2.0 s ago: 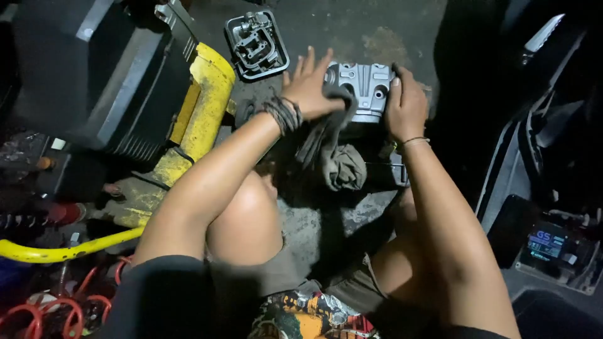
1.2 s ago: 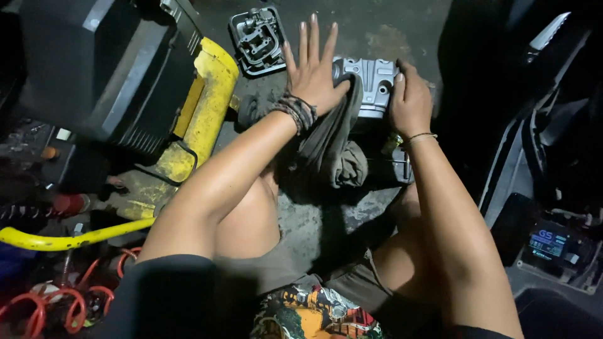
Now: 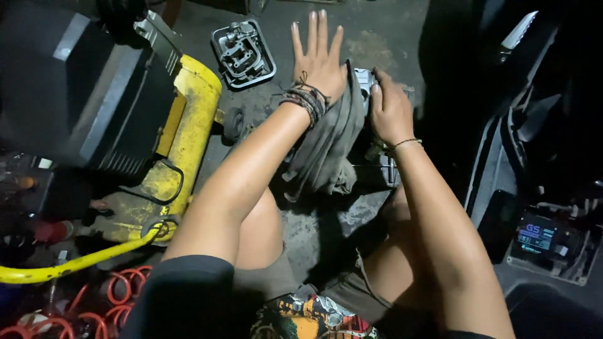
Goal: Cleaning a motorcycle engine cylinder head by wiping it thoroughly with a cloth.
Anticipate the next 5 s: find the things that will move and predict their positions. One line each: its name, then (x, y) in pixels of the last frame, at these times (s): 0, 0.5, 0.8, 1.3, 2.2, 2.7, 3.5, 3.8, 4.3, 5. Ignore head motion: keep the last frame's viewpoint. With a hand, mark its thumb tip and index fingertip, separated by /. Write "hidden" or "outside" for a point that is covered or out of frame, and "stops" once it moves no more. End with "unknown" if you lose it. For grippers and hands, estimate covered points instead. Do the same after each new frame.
silver engine cylinder head: (356, 92) (358, 92) (356, 92) (364, 84) (371, 89) (374, 90) (366, 87) (369, 85) (360, 90) (352, 93)
left hand: (344, 64)/(337, 24) (334, 61)/(331, 28) (332, 65)/(331, 33) (344, 64)/(340, 33) (348, 63)/(343, 30) (359, 70)/(360, 39) (343, 78)/(349, 47) (360, 84)/(371, 44) (347, 86)/(350, 48) (328, 110)/(336, 66)
right hand: (375, 90)/(377, 72) (374, 90)/(377, 73) (372, 90)/(377, 71) (376, 87)/(381, 71) (379, 91)/(382, 74) (376, 92)/(381, 75) (377, 94)/(382, 76) (377, 92)/(383, 74) (379, 95)/(383, 73) (385, 105)/(379, 84)

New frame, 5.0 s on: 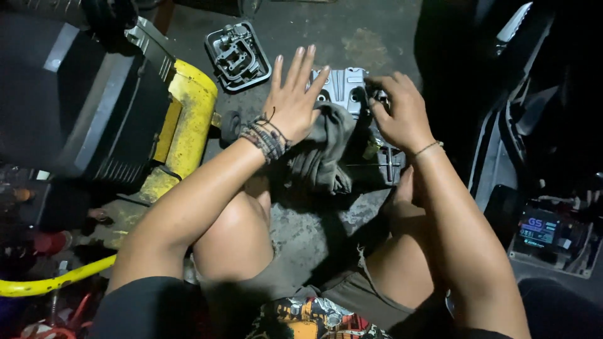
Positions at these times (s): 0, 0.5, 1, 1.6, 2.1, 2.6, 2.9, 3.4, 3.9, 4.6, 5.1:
grey cloth rag: (323, 146) (325, 138) (339, 140) (385, 140) (366, 151) (365, 145) (359, 149) (351, 145) (352, 154) (351, 154) (357, 155)
silver engine cylinder head: (337, 94) (337, 94) (337, 94) (337, 94) (336, 102) (334, 102) (334, 103) (329, 101) (333, 102) stops
left hand: (318, 110)/(325, 64) (327, 111)/(325, 100) (333, 100)/(336, 94) (356, 180)/(371, 166) (308, 73)/(308, 64) (313, 76)/(321, 68) (315, 78)/(322, 68) (309, 77)/(318, 69) (310, 80)/(318, 73) (311, 80)/(318, 70) (311, 85)/(318, 77)
right hand: (375, 104)/(369, 82) (339, 127)/(346, 112) (348, 143)/(348, 131) (418, 86)/(438, 72) (379, 90)/(384, 72) (377, 80)/(385, 49) (365, 82)/(369, 47) (337, 100)/(351, 54) (347, 121)/(365, 66) (349, 106)/(374, 68) (363, 97)/(388, 63)

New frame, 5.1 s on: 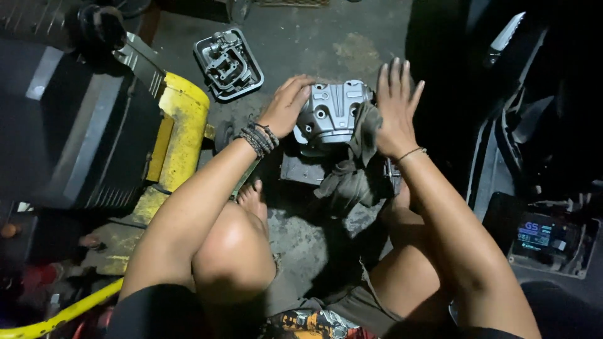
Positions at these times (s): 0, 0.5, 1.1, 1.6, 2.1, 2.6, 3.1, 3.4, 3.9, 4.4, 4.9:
grey cloth rag: (356, 160) (353, 155) (347, 157) (352, 153) (353, 153) (347, 147) (347, 148) (339, 145) (337, 150) (336, 151) (345, 144)
silver engine cylinder head: (331, 113) (327, 111) (321, 114) (325, 112) (324, 111) (316, 114) (316, 110) (314, 110) (316, 105) (324, 103) (332, 106)
left hand: (307, 91)/(313, 83) (305, 87)/(311, 79) (305, 82)/(314, 79) (304, 73)/(318, 80) (297, 69)/(319, 72) (302, 73)/(318, 68) (303, 78)/(314, 66) (309, 84)/(306, 69) (308, 82)/(300, 77) (308, 82)/(298, 74) (310, 88)/(296, 62)
right hand: (361, 103)/(384, 67) (371, 92)/(378, 63) (347, 103)/(355, 50) (351, 85)/(365, 38) (349, 90)/(363, 42) (343, 94)/(349, 47) (348, 105)/(349, 55) (344, 86)/(348, 44) (334, 100)/(343, 56) (340, 119)/(348, 70) (370, 119)/(375, 72)

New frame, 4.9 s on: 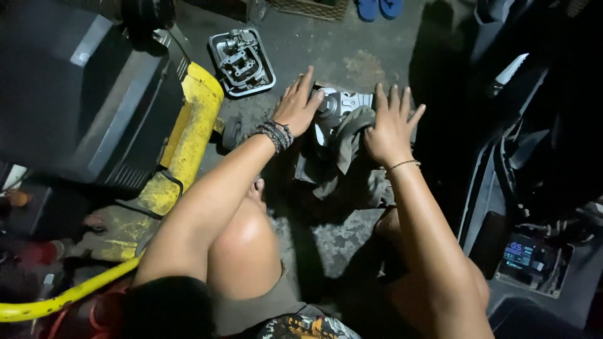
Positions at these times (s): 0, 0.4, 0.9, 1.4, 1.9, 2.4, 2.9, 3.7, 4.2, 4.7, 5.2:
silver engine cylinder head: (341, 113) (342, 115) (347, 114) (344, 116) (339, 114) (339, 114) (337, 115) (334, 111) (331, 109) (332, 106) (332, 104)
left hand: (320, 94)/(309, 68) (320, 91)/(316, 70) (323, 92)/(318, 74) (325, 88)/(320, 75) (319, 94)/(323, 78) (319, 91)/(321, 77) (322, 88)/(322, 78) (326, 92)/(315, 82) stops
right hand: (374, 129)/(383, 87) (364, 131)/(385, 91) (374, 148)/(396, 105) (369, 152)/(389, 106) (366, 132)/(379, 84) (363, 127)/(376, 83) (357, 131)/(368, 82) (358, 125)/(373, 76) (352, 117)/(367, 70) (361, 106)/(354, 61) (363, 106)/(359, 45)

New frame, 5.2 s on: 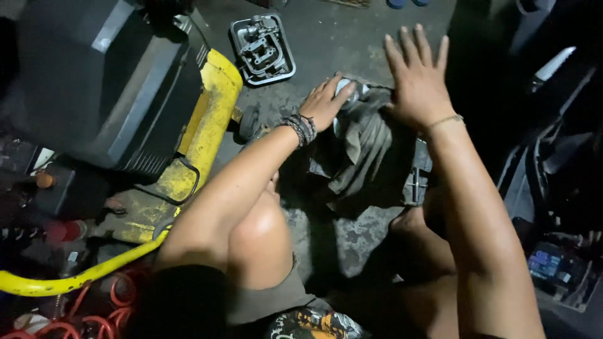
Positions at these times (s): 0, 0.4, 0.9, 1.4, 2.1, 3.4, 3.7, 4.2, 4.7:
silver engine cylinder head: (354, 98) (360, 102) (359, 101) (353, 97) (362, 97) (349, 93) (352, 97) (342, 90) (377, 104)
left hand: (351, 88)/(339, 75) (349, 89)/(335, 75) (354, 88)/(334, 73) (351, 85)/(331, 74) (348, 83)/(331, 75) (347, 82)/(330, 75) (349, 82)/(328, 73) (338, 86)/(324, 74) (354, 84)/(333, 70)
right hand: (388, 101)/(389, 36) (404, 110)/(406, 48) (401, 109)/(407, 45) (387, 89)/(399, 39) (387, 106)/(404, 59) (376, 75)/(377, 68) (382, 88)/(386, 83) (356, 80)/(362, 77) (410, 126)/(411, 112)

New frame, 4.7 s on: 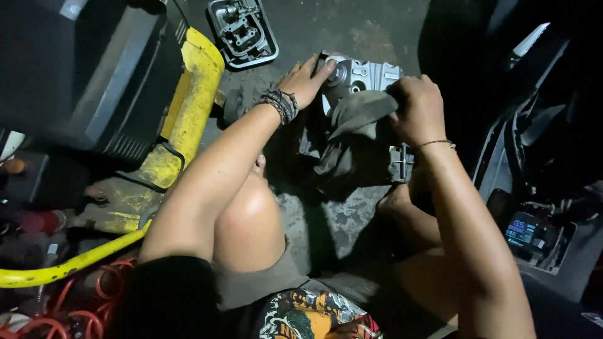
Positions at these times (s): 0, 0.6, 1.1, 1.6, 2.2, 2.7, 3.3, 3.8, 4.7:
grey cloth rag: (354, 134) (350, 128) (348, 131) (345, 128) (339, 121) (338, 129) (339, 130) (341, 129) (331, 129)
silver engine cylinder head: (358, 87) (354, 86) (355, 90) (347, 86) (345, 86) (352, 85) (348, 86) (350, 81) (344, 83)
left hand: (334, 66)/(314, 54) (338, 66)/(335, 44) (348, 72)/(347, 51) (341, 66)/(343, 52) (343, 68)/(346, 54) (344, 69)/(343, 52) (342, 70)/(343, 58) (348, 73)/(345, 55) (343, 74)/(345, 47)
right hand: (392, 108)/(392, 93) (379, 99)/(399, 62) (379, 108)/(396, 69) (382, 75)/(392, 46) (360, 68)/(371, 41) (356, 96)/(360, 59) (365, 96)/(373, 46) (361, 96)/(360, 53) (349, 82)/(360, 52)

